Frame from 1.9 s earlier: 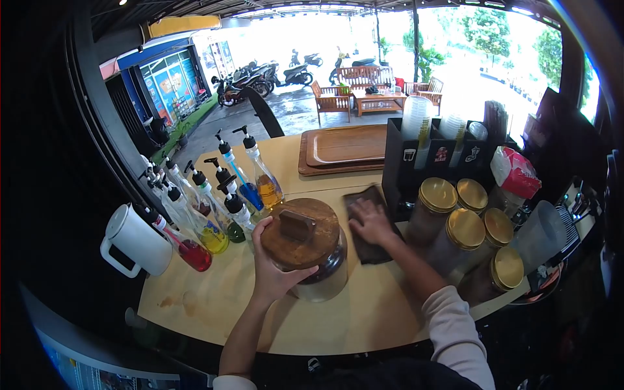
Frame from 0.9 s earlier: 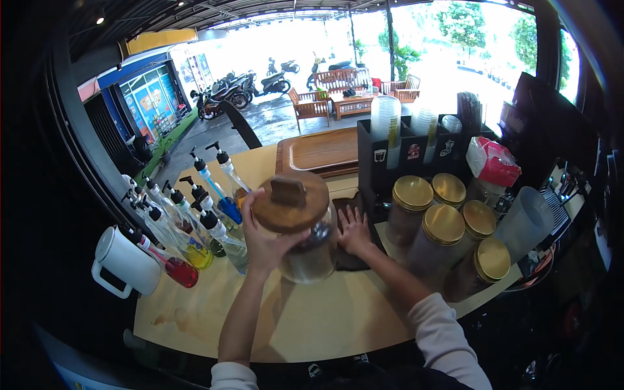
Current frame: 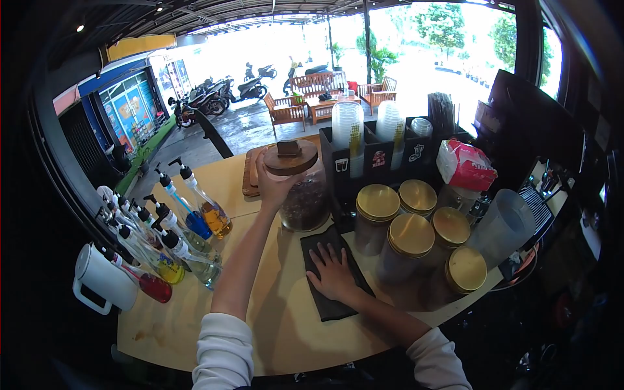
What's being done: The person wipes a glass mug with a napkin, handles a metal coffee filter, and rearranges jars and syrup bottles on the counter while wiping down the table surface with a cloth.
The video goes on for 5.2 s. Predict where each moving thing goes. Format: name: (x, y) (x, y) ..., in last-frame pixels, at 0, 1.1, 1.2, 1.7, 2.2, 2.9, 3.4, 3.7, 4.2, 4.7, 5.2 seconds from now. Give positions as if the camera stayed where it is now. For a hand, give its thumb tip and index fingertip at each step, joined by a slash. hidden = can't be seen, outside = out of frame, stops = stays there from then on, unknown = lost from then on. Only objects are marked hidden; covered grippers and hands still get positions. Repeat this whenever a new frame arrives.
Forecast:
dark brown cloth: (334, 274) (254, 248) (248, 266) (246, 275) (243, 331) (320, 276) (319, 272) (318, 272) (318, 273) (318, 275) (249, 274)
clear syrup pump bottle: (193, 260) (201, 261) (202, 261) (161, 282) (174, 276) (242, 200) (254, 193) stops
left hand: (303, 174)/(265, 149) (221, 270)/(201, 257) (219, 267)/(202, 256) (179, 283)/(160, 270) (193, 278)/(175, 264) (258, 204)/(240, 190) (266, 199)/(255, 183) (269, 198)/(260, 179) (273, 213)/(252, 195) (272, 227)/(249, 206) (193, 247)/(168, 234)
right hand: (310, 273)/(315, 250) (243, 244)/(246, 226) (237, 275)/(229, 258) (234, 281)/(227, 263) (235, 337)/(220, 320) (300, 274)/(303, 251) stops

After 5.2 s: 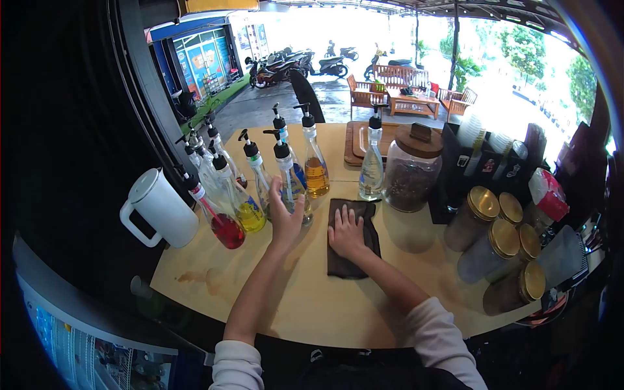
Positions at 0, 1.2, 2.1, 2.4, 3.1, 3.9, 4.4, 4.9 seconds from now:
dark brown cloth: (352, 239) (406, 256) (406, 256) (406, 256) (348, 273) (289, 268) stops
clear syrup pump bottle: (292, 186) (314, 185) (344, 164) stops
left hand: (302, 197)/(276, 177) (326, 194)/(302, 169) (355, 175)/(337, 153) (356, 177)/(336, 153) (305, 292)/(297, 266) (208, 219)/(193, 203) (207, 208)/(200, 194) (197, 206)/(188, 193)
right hand: (330, 229)/(340, 210) (386, 258)/(384, 237) (386, 257)/(384, 236) (386, 257)/(384, 237) (324, 286)/(314, 264) (238, 201)/(244, 188) (253, 190)/(272, 171) (245, 196)/(261, 178)

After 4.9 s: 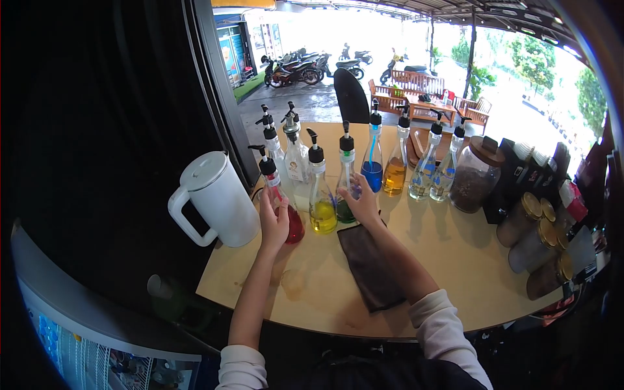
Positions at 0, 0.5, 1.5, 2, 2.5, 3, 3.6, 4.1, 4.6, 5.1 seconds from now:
dark brown cloth: (371, 267) (371, 267) (371, 267) (371, 267) (371, 267) (371, 267) (388, 212) (372, 192) (384, 195) (420, 241)
blue syrup pump bottle: (372, 158) (372, 158) (380, 175) (450, 194) (473, 204) stops
amber syrup pump bottle: (397, 160) (397, 160) (407, 176) (482, 206) (498, 212) stops
left hand: (285, 198)/(270, 183) (286, 203)/(265, 188) (388, 157)/(380, 151) (465, 182)/(458, 174) (489, 191)/(483, 181) (451, 206)/(443, 185) (315, 259)/(309, 246) unknown
right hand: (339, 190)/(352, 173) (339, 197)/(351, 178) (404, 174)/(416, 161) (482, 204)/(492, 190) (501, 209)/(509, 197) (480, 231)/(488, 218) (376, 203)/(384, 189) (361, 189)/(360, 176) (374, 188)/(383, 176) (407, 240)/(410, 220)

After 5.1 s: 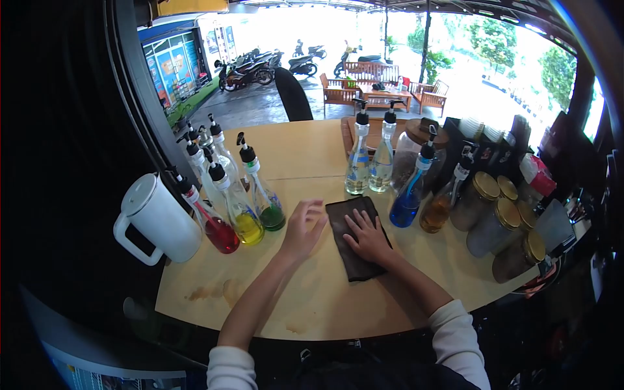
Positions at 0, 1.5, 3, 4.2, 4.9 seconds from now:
dark brown cloth: (359, 238) (300, 200) (409, 267) stops
amber syrup pump bottle: (444, 199) (444, 199) (445, 198) (338, 202) (318, 166)
left hand: (325, 217)/(320, 202) (280, 259)/(273, 232) (407, 236)/(409, 220) (353, 244)/(328, 211) (335, 196)/(316, 182)
right hand: (344, 238)/(346, 216) (283, 200)/(283, 185) (429, 210)/(452, 190) (322, 231)/(336, 207) (338, 225)/(343, 203)

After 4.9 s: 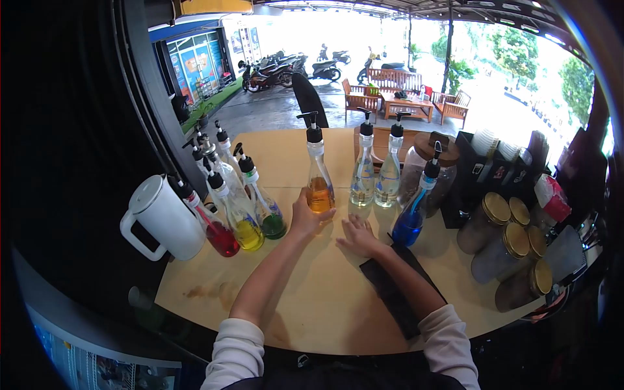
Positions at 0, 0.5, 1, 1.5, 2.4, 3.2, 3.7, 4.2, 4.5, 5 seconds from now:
blue syrup pump bottle: (415, 209) (415, 209) (415, 209) (415, 209) (414, 210) (335, 196) (304, 172) (305, 171) stops
amber syrup pump bottle: (319, 178) (335, 170) stops
left hand: (335, 210)/(318, 194) (347, 197)/(334, 182) (349, 199)/(335, 182) (360, 237)/(360, 219) (387, 230)/(383, 208) (350, 229)/(328, 200) (323, 199)/(300, 181) (322, 193)/(302, 177) (320, 196)/(300, 179) (321, 199)/(303, 180)

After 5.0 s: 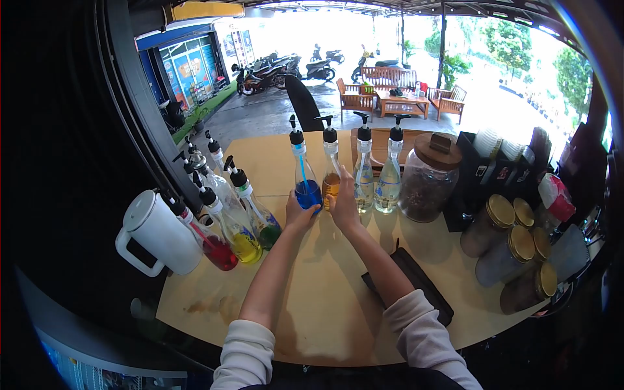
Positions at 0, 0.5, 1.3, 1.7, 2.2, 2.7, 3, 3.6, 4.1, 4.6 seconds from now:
dark brown cloth: (409, 291) (409, 291) (405, 296) (352, 303) stops
red syrup pump bottle: (208, 243) (208, 243) (208, 243) (208, 243) (208, 239) (200, 246) (210, 253) (367, 226) (377, 218) (369, 227)
yellow syrup pump bottle: (234, 232) (234, 232) (234, 232) (234, 232) (234, 232) (230, 236) (254, 247) (411, 223) (412, 217) (409, 228)
left hand: (319, 207)/(300, 188) (343, 230)/(326, 203) (321, 257)/(322, 235) (273, 279)/(265, 258) (212, 240)/(199, 226) (207, 244)/(195, 229) (222, 254)/(208, 231) (379, 225)/(363, 203) (387, 218)/(370, 198) (274, 245)/(263, 228)
right hand: (330, 197)/(344, 166) (341, 223)/(338, 203) (384, 288)/(394, 264) (308, 283)/(319, 254) (236, 225)/(250, 202) (217, 233)/(230, 223) (243, 244)/(256, 230) (402, 215)/(413, 206) (403, 210)/(412, 199) (349, 260)/(351, 249)

